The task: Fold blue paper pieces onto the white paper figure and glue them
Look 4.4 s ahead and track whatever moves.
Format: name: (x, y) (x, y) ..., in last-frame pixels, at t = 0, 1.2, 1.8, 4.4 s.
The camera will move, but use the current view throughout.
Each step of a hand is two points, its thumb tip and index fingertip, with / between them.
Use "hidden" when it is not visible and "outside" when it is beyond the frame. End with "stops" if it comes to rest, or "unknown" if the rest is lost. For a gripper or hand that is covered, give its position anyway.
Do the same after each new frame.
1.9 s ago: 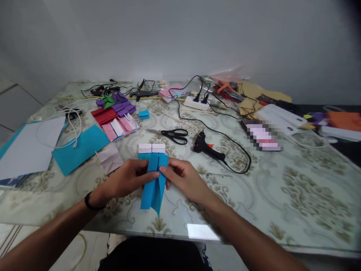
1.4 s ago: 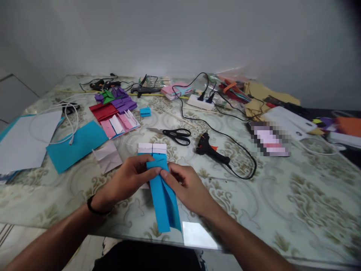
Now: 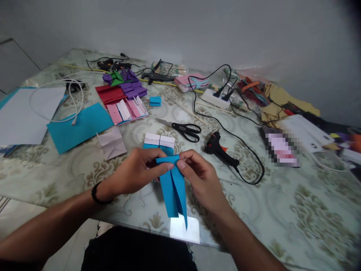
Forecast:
folded blue paper strip: (173, 187) (174, 189) (169, 195) (164, 164)
right hand: (176, 159)/(178, 165) (177, 159)/(179, 172) (174, 163)/(179, 178) (168, 163)/(175, 174)

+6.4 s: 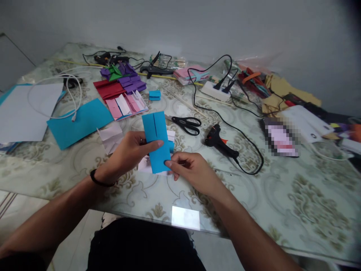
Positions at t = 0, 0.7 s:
folded blue paper strip: (157, 142) (162, 153)
right hand: (162, 164)/(171, 172) (167, 158)/(170, 164)

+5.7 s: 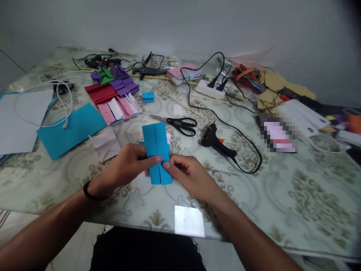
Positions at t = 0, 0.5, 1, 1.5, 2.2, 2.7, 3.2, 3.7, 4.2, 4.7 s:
folded blue paper strip: (157, 154) (158, 161) (153, 155) (144, 141) (148, 146) (159, 165) (162, 157) (162, 156) (165, 160) (167, 167)
right hand: (162, 163)/(177, 174) (164, 161)/(170, 165) (162, 164)/(170, 169) (168, 158)/(169, 164) (171, 162)/(163, 155) (163, 172)/(155, 169) (165, 167)/(170, 171) (169, 155)/(176, 164) (174, 153)/(175, 164) (170, 156)/(169, 162)

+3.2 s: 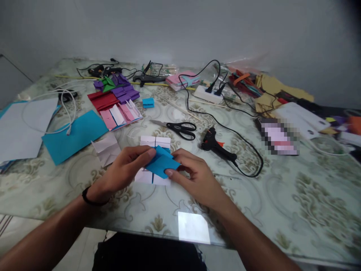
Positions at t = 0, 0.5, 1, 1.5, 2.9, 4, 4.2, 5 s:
folded blue paper strip: (161, 162) (162, 160) (165, 164) (166, 171) (163, 165) (166, 172) (166, 175) (166, 172)
left hand: (155, 151)/(155, 166) (159, 155)/(159, 151) (159, 158)/(159, 157) (162, 162)/(162, 162) (158, 153)/(167, 153) (166, 173)/(169, 173) (166, 174)/(167, 175) (162, 167)/(158, 178)
right hand: (165, 171)/(170, 175) (169, 160)/(176, 168) (173, 158)/(175, 169) (169, 160)/(169, 166) (177, 160)/(172, 160) (172, 172)/(173, 174) (171, 172)/(172, 175) (168, 165)/(170, 170)

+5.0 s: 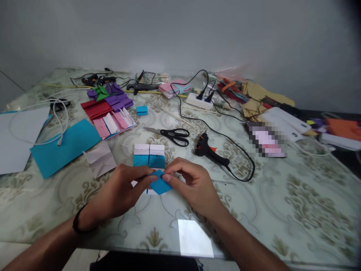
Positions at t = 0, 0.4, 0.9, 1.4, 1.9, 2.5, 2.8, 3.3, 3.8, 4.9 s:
folded blue paper strip: (160, 181) (157, 180) (155, 181) (159, 182) (159, 181) (159, 175) (160, 175) (153, 173) (150, 169) (163, 162)
left hand: (156, 177)/(152, 189) (154, 176)/(154, 182) (153, 174)/(154, 176) (160, 180)/(160, 181) (157, 181)/(149, 190) (157, 172)/(151, 189) (158, 172)/(148, 186) (154, 169)/(153, 158) (155, 170)/(151, 152) (156, 177)/(158, 148)
right hand: (162, 174)/(164, 180) (164, 175)/(166, 180) (166, 174)/(169, 179) (164, 171)/(163, 177) (166, 170)/(162, 175) (167, 166)/(164, 171) (162, 170)/(168, 186) (157, 177)/(166, 192) (156, 178)/(162, 194) (164, 176)/(166, 150)

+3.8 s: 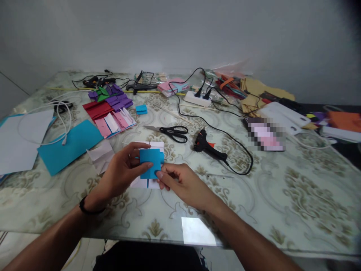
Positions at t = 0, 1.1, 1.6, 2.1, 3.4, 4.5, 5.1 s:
folded blue paper strip: (150, 163) (161, 156) (165, 177) (165, 181) (160, 180) (158, 182) (152, 186)
left hand: (155, 164)/(151, 148) (155, 170)/(157, 143) unknown
right hand: (155, 172)/(162, 187) (163, 169)/(164, 145) (163, 165)/(165, 170) (165, 168)/(165, 162) (163, 166)/(161, 158) (162, 166)/(158, 160) (159, 167)/(161, 171)

